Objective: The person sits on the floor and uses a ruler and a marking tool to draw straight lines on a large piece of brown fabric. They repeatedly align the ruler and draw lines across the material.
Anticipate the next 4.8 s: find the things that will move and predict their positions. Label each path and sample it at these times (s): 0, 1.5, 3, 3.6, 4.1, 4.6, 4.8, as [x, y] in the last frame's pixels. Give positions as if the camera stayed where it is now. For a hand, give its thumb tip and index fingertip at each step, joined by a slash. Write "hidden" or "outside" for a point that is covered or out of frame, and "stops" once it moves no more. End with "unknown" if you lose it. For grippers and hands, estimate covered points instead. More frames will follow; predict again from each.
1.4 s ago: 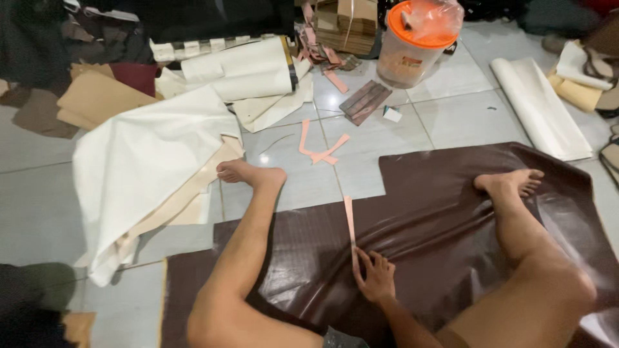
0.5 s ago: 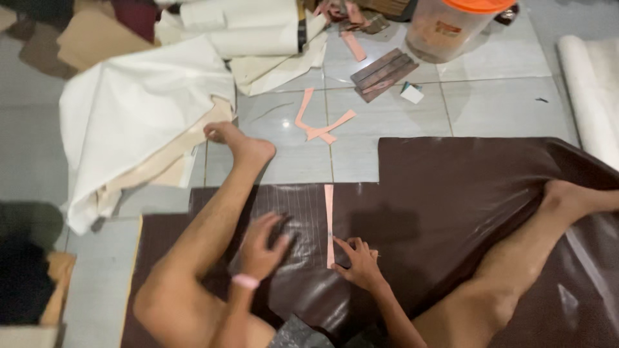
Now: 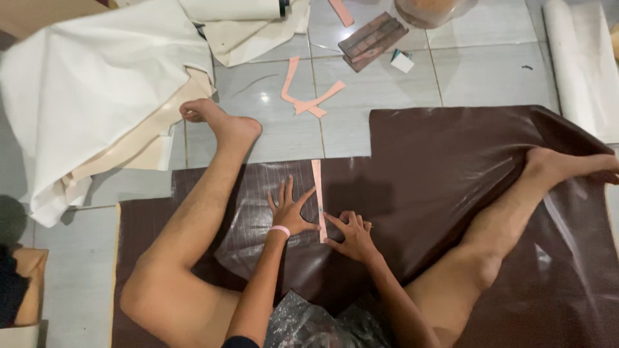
thin marking pen: [370, 226] hidden hidden [327, 203] [353, 212] [378, 221] hidden
left hand: [320, 232]/[313, 189] [326, 215]/[342, 205] [324, 230]/[315, 189] [324, 231]/[315, 196] [330, 237]/[320, 194] [329, 227]/[321, 180] [328, 228]/[322, 180]
right hand: [326, 243]/[326, 216] [322, 223]/[310, 210] [343, 250]/[333, 245] [342, 209]/[329, 202] [348, 205]/[342, 201] [336, 241]/[335, 213] [336, 242]/[335, 213]

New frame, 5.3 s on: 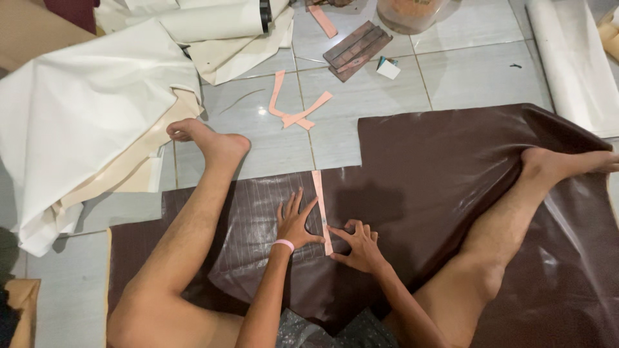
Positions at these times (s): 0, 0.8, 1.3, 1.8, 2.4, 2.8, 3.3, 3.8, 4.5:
left hand: [325, 245]/[316, 198] [340, 246]/[350, 215] [327, 239]/[334, 213] [329, 249]/[321, 204] [329, 247]/[321, 202] [331, 249]/[321, 205] [332, 240]/[322, 192] [332, 242]/[323, 194] [331, 245]/[325, 202]
right hand: [333, 259]/[329, 229] [330, 233]/[323, 227] [324, 201]/[318, 197] [336, 196]/[328, 186] [357, 246]/[345, 238] [350, 221]/[345, 217] [341, 252]/[339, 224] [338, 253]/[336, 225] [340, 251]/[344, 218]

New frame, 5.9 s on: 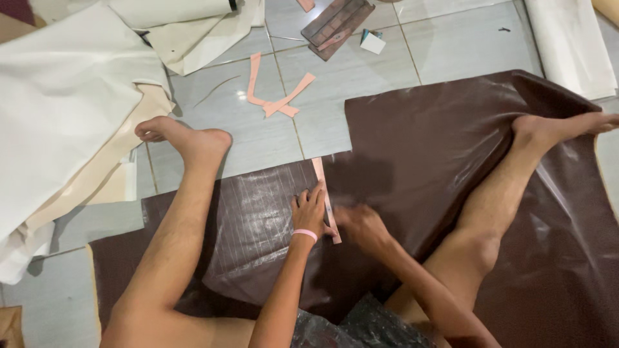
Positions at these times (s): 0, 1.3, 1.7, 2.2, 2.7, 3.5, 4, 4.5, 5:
straight pink strip ruler template: [327, 200] [325, 198] [338, 204] [333, 196] [331, 196] [327, 189] [335, 190] [337, 190] [341, 195]
thin marking pen: hidden [334, 207] [358, 211] [387, 216] [387, 215] hidden hidden hidden [357, 244]
left hand: [334, 236]/[322, 187] [332, 235]/[320, 192] [347, 240]/[333, 192] [337, 227]/[323, 182] [336, 228]/[323, 182] [339, 233]/[335, 191] [356, 225]/[355, 205] [349, 203]/[343, 193] [349, 230]/[337, 194]
right hand: [348, 226]/[336, 216] [348, 212]/[338, 208] [355, 224]/[357, 208] [343, 238]/[341, 209] [342, 239]/[339, 210] [349, 208]/[359, 184] [340, 221]/[336, 223] [349, 156]/[342, 153] [371, 249]/[358, 243]

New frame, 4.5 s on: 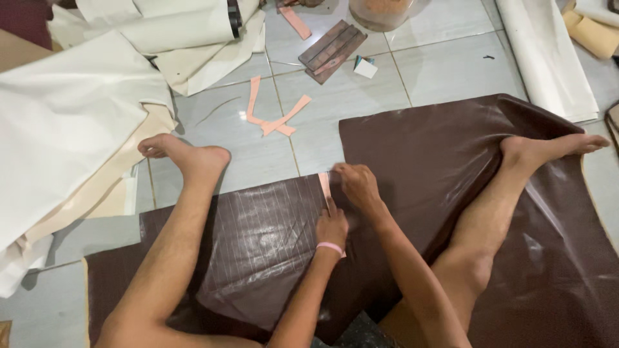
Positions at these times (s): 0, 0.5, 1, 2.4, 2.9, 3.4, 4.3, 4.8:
straight pink strip ruler template: [330, 203] [332, 208] [333, 208] [340, 208] [337, 207] [339, 203] [345, 207] [344, 206]
thin marking pen: hidden [349, 257] [341, 215] [394, 223] hidden hidden hidden hidden
left hand: [341, 215]/[335, 205] [342, 243]/[329, 207] [341, 243]/[328, 205] [345, 241]/[333, 195] [346, 237]/[339, 204] [362, 238]/[361, 217] [352, 241]/[339, 198] [352, 242]/[338, 199]
right hand: [339, 169]/[332, 166] [363, 261]/[350, 255] [353, 217]/[345, 216] [350, 253]/[347, 222] [353, 229]/[358, 203] [349, 240]/[347, 241] [360, 227]/[352, 215] [381, 246]/[366, 239]

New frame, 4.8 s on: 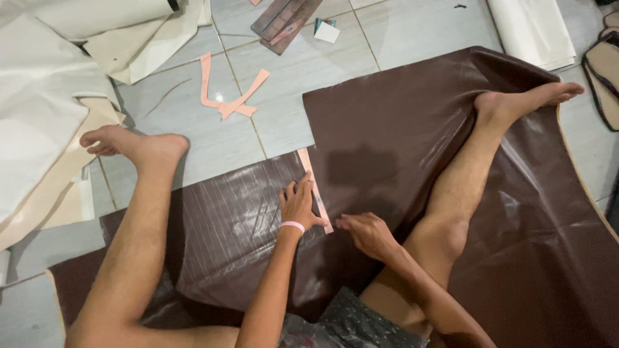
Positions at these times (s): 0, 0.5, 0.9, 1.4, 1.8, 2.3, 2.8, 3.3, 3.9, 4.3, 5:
straight pink strip ruler template: [316, 191] [315, 190] [317, 191] [323, 193] [317, 193] [316, 194] [315, 180] [326, 184] [327, 183] [329, 186] [339, 188]
thin marking pen: hidden [327, 198] [326, 197] [377, 205] [373, 202] [373, 202] hidden hidden hidden hidden hidden
left hand: [326, 227]/[309, 184] [326, 226]/[309, 182] [325, 228]/[310, 181] [322, 225]/[300, 175] [324, 227]/[307, 180] [325, 228]/[308, 181] [337, 235]/[334, 194] [361, 226]/[357, 201] [355, 214]/[348, 202] [353, 214]/[349, 203] [348, 222]/[332, 178]
right hand: [354, 229]/[339, 223] [339, 202]/[331, 200] [339, 201]/[333, 200] [336, 235]/[330, 197] [332, 235]/[325, 199] [332, 236]/[324, 201] [338, 192]/[343, 169] [336, 223]/[332, 222] [335, 217]/[324, 211] [336, 216]/[325, 212] [354, 203]/[346, 195]

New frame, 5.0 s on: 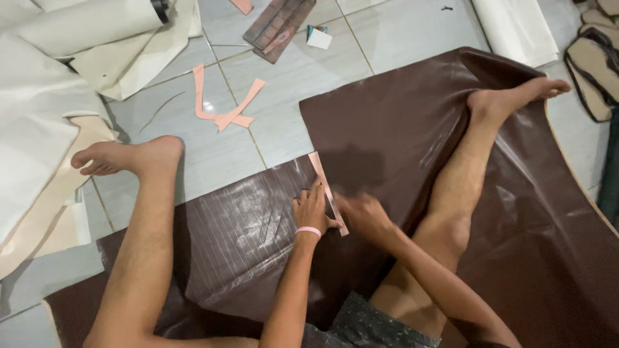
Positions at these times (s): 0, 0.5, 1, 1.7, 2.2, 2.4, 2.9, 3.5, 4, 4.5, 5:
straight pink strip ruler template: [330, 194] [328, 195] [327, 198] [234, 286] [226, 310] [217, 296] [214, 299] [209, 299] outside outside outside
thin marking pen: hidden [357, 232] [335, 205] hidden hidden hidden hidden [260, 292] outside outside outside
left hand: [339, 228]/[322, 185] [339, 228]/[320, 185] [336, 234]/[328, 189] [251, 298]/[236, 293] outside outside outside outside outside outside/[143, 346] outside/[140, 342]
right hand: [345, 208]/[336, 201] [369, 237]/[356, 231] [355, 214]/[344, 204] [265, 293]/[260, 268] [254, 330]/[247, 300] [262, 337]/[256, 308] [234, 339]/[224, 315] [225, 335]/[217, 308] outside outside outside

